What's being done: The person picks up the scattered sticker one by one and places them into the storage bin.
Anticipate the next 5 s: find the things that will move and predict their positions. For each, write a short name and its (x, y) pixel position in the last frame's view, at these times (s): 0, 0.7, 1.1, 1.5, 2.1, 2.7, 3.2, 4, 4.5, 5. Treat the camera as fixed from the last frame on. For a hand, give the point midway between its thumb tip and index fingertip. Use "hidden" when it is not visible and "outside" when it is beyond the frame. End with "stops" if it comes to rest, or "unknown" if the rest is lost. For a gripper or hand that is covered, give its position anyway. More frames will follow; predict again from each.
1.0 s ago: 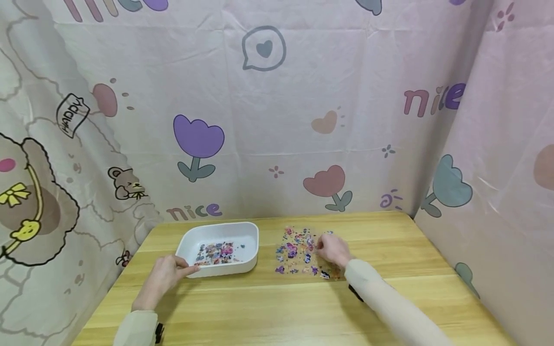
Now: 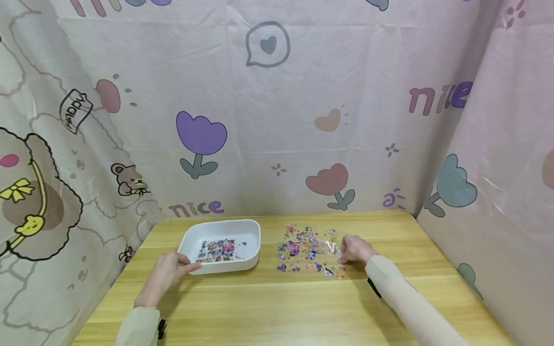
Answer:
clear sticker sheet with colorful cartoons: (325, 261) (326, 257) (321, 244) (310, 233) (294, 227) (266, 224) (243, 228) (230, 242) (227, 249) (229, 249)
right hand: (338, 260) (341, 251) (334, 240) (326, 235) (308, 238) (277, 235) (253, 237) (235, 244) (236, 253) (245, 241)

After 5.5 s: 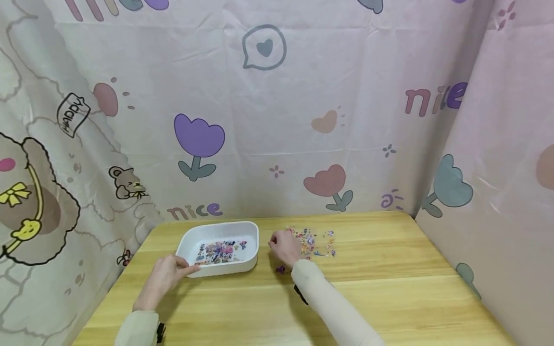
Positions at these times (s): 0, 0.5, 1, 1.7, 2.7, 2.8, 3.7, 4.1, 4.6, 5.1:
clear sticker sheet with colorful cartoons: (321, 244) (321, 244) (321, 244) (321, 246) (324, 249) (324, 249) (324, 251) (320, 246) (310, 238) (296, 230)
right hand: (264, 246) (291, 247) (316, 238) (326, 242) (335, 247) (334, 247) (338, 245) (335, 242) (326, 232) (313, 225)

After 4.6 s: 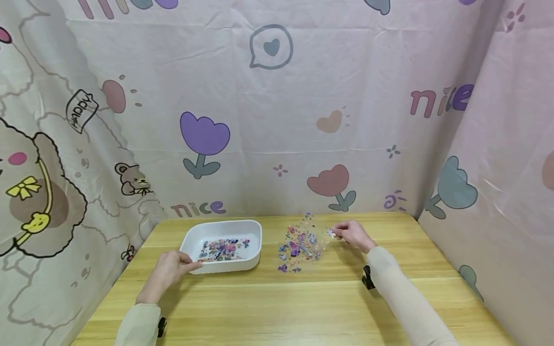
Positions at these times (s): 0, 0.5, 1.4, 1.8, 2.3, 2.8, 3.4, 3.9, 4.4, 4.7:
clear sticker sheet with colorful cartoons: (313, 236) (300, 229) (261, 223) (244, 229) (239, 234) (232, 237) (236, 244) (232, 249) stops
right hand: (329, 232) (316, 224) (276, 219) (261, 219) (250, 220) (242, 225) (242, 230) (249, 232) (249, 233) (255, 231)

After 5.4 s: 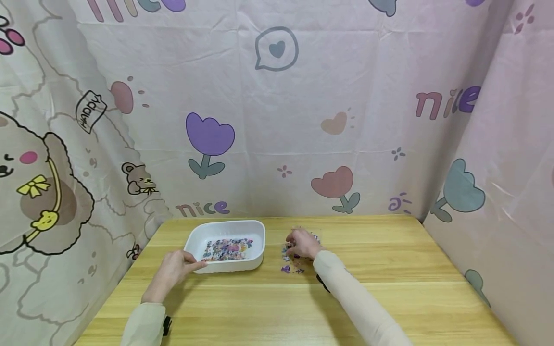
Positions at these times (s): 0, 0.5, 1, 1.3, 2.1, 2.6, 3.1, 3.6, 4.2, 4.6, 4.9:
clear sticker sheet with colorful cartoons: (295, 260) (295, 261) (294, 265) (292, 268) (286, 264) (288, 254) (287, 252) (291, 236) (289, 222) (285, 217) (273, 215)
right hand: (280, 249) (276, 250) (277, 259) (279, 259) (292, 253) (296, 249) (300, 244) (301, 230) (302, 215) (296, 212) (284, 213)

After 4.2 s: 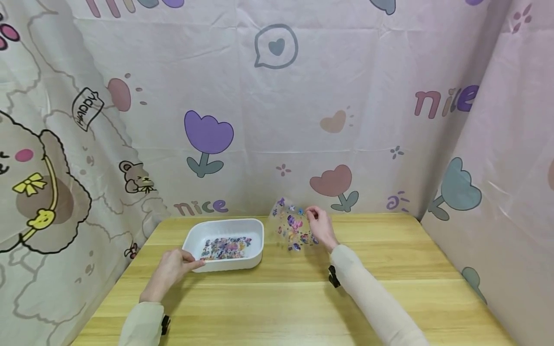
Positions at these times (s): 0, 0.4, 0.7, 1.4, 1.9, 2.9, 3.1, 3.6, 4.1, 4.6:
clear sticker sheet with colorful cartoons: (288, 220) (284, 216) (272, 214) (240, 231) (237, 241) (233, 247) stops
right hand: (301, 213) (295, 210) (283, 211) (251, 220) (246, 228) (250, 232) (253, 232) (258, 237) (294, 235) (307, 235)

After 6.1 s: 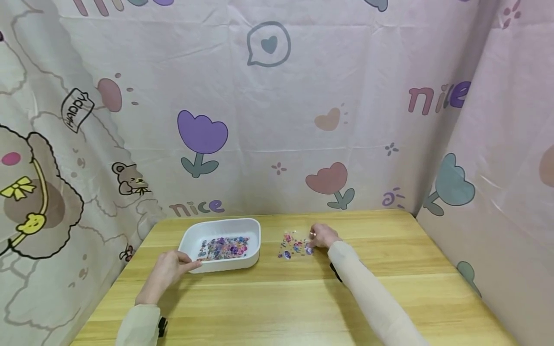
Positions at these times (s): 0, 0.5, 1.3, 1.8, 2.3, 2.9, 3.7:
clear sticker sheet with colorful cartoons: (296, 245) (293, 247) (281, 210) (270, 209) (252, 219) (232, 236) (223, 248)
right hand: (305, 244) (303, 236) (298, 204) (287, 203) (266, 211) (243, 220) (229, 237)

